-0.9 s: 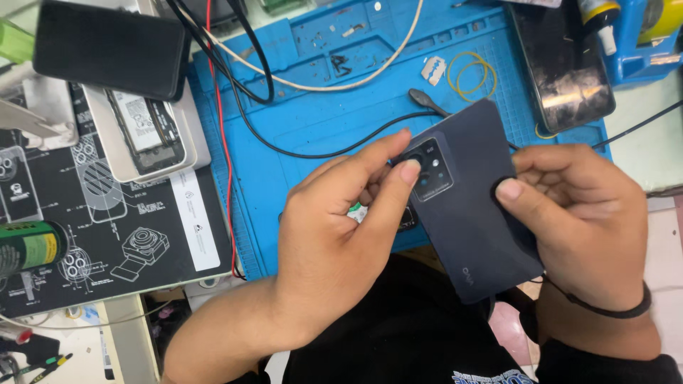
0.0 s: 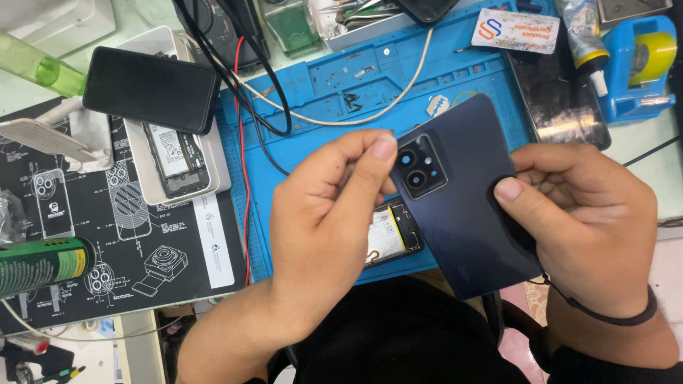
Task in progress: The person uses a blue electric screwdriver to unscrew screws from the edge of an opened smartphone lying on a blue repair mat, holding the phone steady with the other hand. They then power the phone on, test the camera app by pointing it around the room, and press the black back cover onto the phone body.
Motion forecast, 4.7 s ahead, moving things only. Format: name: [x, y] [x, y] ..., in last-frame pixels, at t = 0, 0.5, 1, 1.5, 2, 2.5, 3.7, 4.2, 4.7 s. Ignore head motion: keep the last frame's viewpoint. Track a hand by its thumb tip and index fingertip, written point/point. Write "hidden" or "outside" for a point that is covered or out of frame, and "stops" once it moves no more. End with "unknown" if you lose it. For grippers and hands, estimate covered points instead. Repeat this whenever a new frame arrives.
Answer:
dark phone back cover: [471, 196] [461, 203] [462, 204] [456, 208] [456, 206] [448, 209] [422, 198] [387, 257] [447, 281]
left hand: [389, 152]/[398, 139] [402, 177]/[390, 144] [394, 189]/[389, 139] [390, 163]/[389, 159] [385, 168]/[380, 137] [370, 146]/[387, 153] [420, 250]/[349, 144] [343, 331]/[318, 154] [420, 228]/[457, 222]
right hand: [502, 186]/[509, 166] [499, 189]/[505, 168] [498, 188]/[502, 165] [490, 197]/[495, 172] [488, 195]/[494, 170] [481, 195]/[483, 172] [441, 237]/[457, 208] [413, 301]/[420, 283] unknown

